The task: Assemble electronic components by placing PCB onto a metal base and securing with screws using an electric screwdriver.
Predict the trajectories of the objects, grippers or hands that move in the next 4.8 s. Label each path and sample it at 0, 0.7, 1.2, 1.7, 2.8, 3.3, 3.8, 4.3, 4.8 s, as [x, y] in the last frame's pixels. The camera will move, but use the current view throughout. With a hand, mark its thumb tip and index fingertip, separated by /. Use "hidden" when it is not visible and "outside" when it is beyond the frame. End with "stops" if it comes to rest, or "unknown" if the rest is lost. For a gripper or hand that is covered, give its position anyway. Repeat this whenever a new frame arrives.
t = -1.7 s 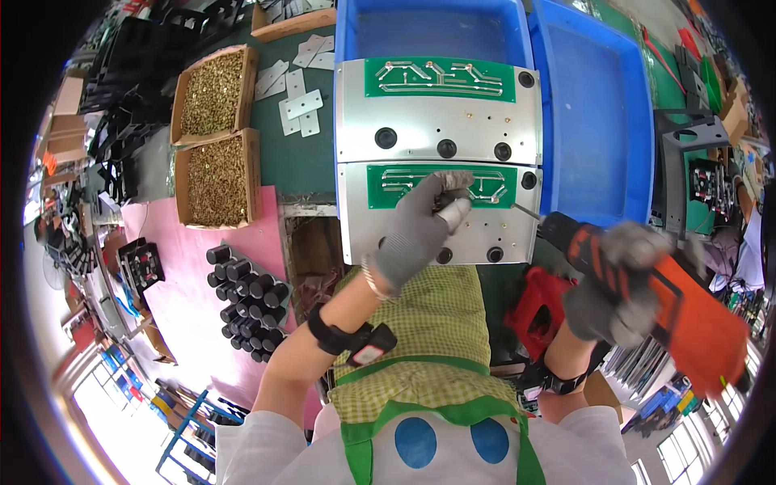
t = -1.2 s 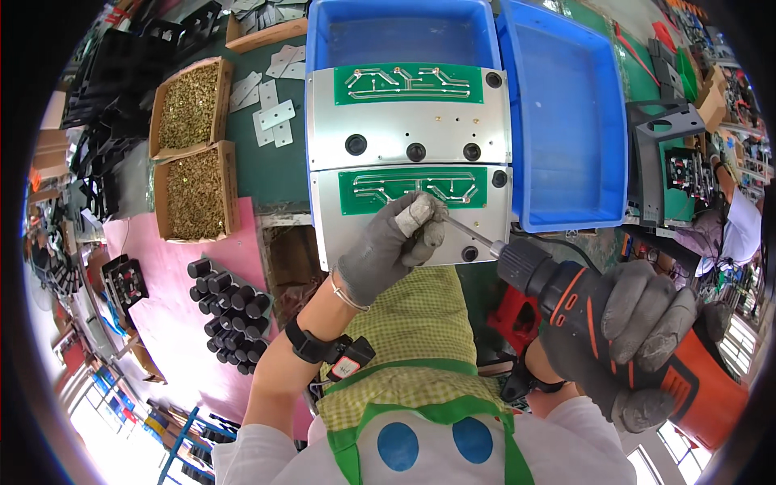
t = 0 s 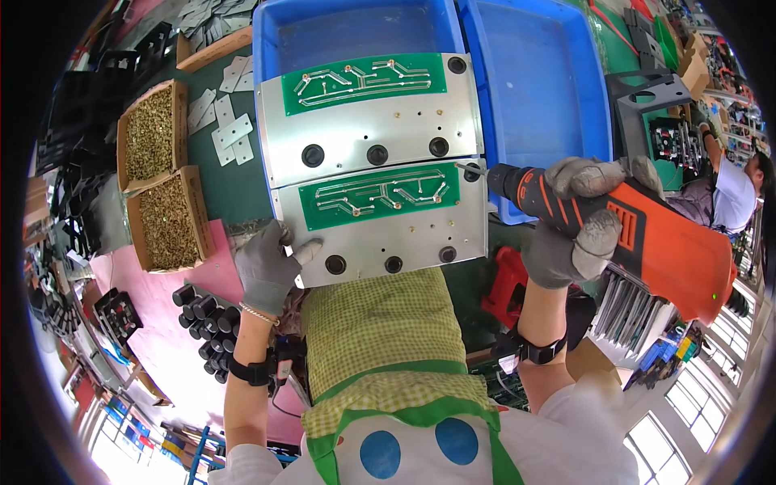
orange and black electric screwdriver: [618, 224] [591, 197] [611, 228] [531, 450] [427, 454] [405, 441] [281, 348] [264, 379] [265, 364]
left hand: [318, 241]/[285, 244] [324, 230]/[289, 239] [323, 225]/[292, 235] [289, 241]/[314, 232] [304, 237]/[332, 254] [303, 234]/[332, 259] [291, 257]/[306, 253] [278, 259]/[290, 257] [278, 260]/[291, 255]
right hand: [591, 206]/[619, 165] [531, 176]/[598, 126] [586, 222]/[627, 130] unknown

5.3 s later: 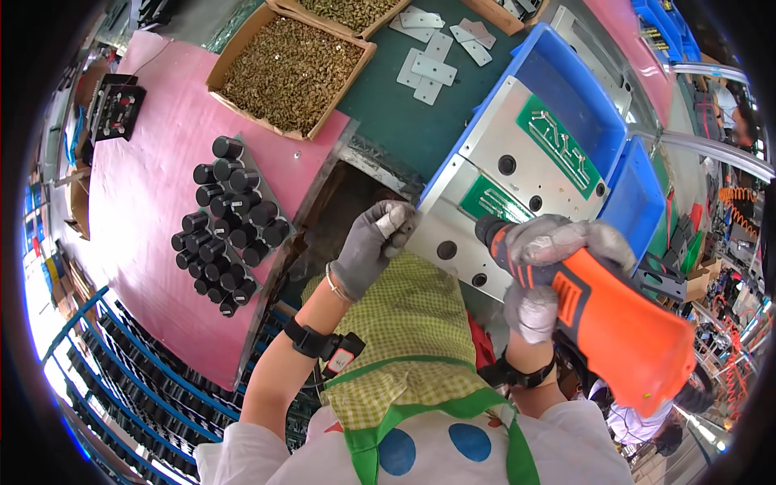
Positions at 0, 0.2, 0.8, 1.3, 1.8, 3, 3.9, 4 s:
orange and black electric screwdriver: [592, 303] [638, 282] [663, 312] [654, 348] [646, 352] [624, 258] [696, 347] [697, 345]
left hand: [400, 208]/[408, 211] [399, 209]/[409, 207] [473, 169]/[490, 185] [492, 179]/[501, 195] [490, 181]/[501, 196] [465, 209]/[467, 210] [578, 197]/[576, 224] [580, 202]/[574, 226]
right hand: [529, 295]/[580, 221] [624, 308]/[686, 227] [662, 372]/[681, 293] [655, 412]/[669, 342] [640, 425]/[664, 356] [555, 232]/[568, 204] [701, 400]/[710, 359] [702, 394]/[712, 356]

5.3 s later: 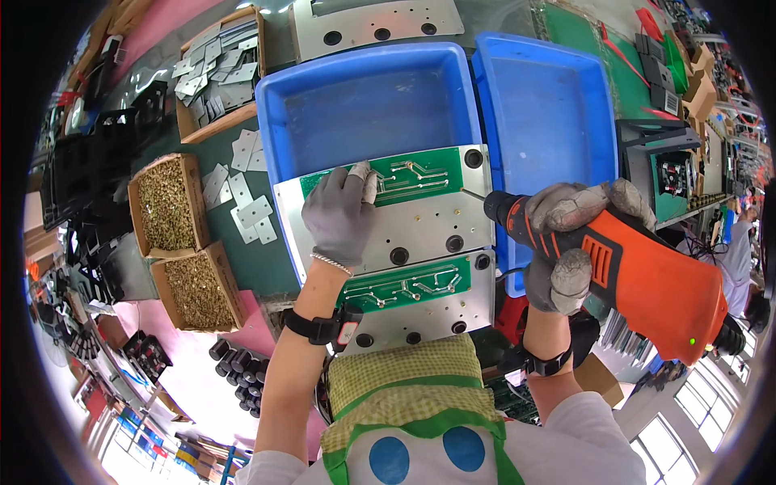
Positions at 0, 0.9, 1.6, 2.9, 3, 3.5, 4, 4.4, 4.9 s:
orange and black electric screwdriver: [618, 261] [606, 219] [541, 180] stops
green circuit board: [383, 181] [383, 181] [377, 180] [407, 189] [422, 264] [387, 188] [382, 182] stops
left hand: [371, 177]/[365, 165] [393, 175]/[365, 162] [352, 199]/[332, 207] [412, 236]/[418, 230] [413, 271]/[414, 265] [312, 238]/[331, 239] [313, 243]/[335, 238] [310, 240]/[332, 237] [353, 237]/[361, 231]
right hand: [566, 250]/[586, 199] [584, 233]/[583, 184] [444, 173]/[454, 151] [482, 232]/[471, 207] [468, 291]/[436, 278] [414, 220]/[389, 161] [394, 210]/[379, 156] [388, 210]/[376, 156] [531, 201]/[556, 183]

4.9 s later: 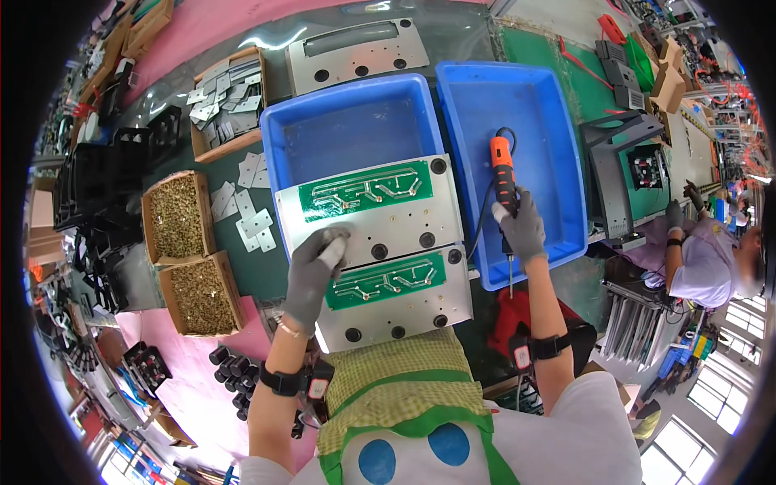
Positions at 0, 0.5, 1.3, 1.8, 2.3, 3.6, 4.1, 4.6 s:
orange and black electric screwdriver: [504, 188] [597, 221] [557, 217] [539, 216] [528, 215] [532, 242] [515, 236] [543, 149]
left hand: [338, 236]/[346, 233] [374, 207]/[373, 193] [374, 207]/[374, 201] [372, 208]/[374, 202] [383, 211]/[380, 211] [368, 198]/[384, 214] [367, 196]/[395, 215] [316, 224]/[329, 218]
right hand: [497, 205]/[520, 187] [625, 221]/[594, 186] [513, 226]/[508, 194] [484, 220]/[481, 190] [506, 228]/[492, 195] [541, 318]/[547, 254] [512, 302]/[527, 236] [483, 141]/[521, 110]

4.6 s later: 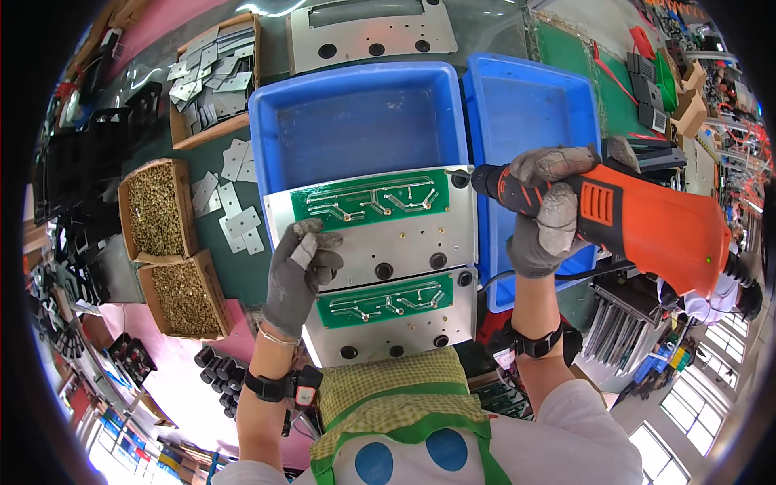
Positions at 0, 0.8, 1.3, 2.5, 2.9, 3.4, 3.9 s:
orange and black electric screwdriver: [612, 216] [478, 432] [404, 428] [248, 256] [275, 469] [339, 422] [342, 298]
left hand: [313, 236]/[328, 228] [289, 244]/[313, 263] [279, 243]/[316, 259] [280, 257]/[284, 252] [254, 269]/[284, 278] [277, 257]/[310, 257] [282, 250]/[318, 245]
right hand: [547, 188]/[591, 151] outside/[506, 457] [384, 444]/[375, 401] [217, 263]/[234, 214] outside/[282, 467] [285, 417]/[297, 347] [268, 292]/[279, 231]

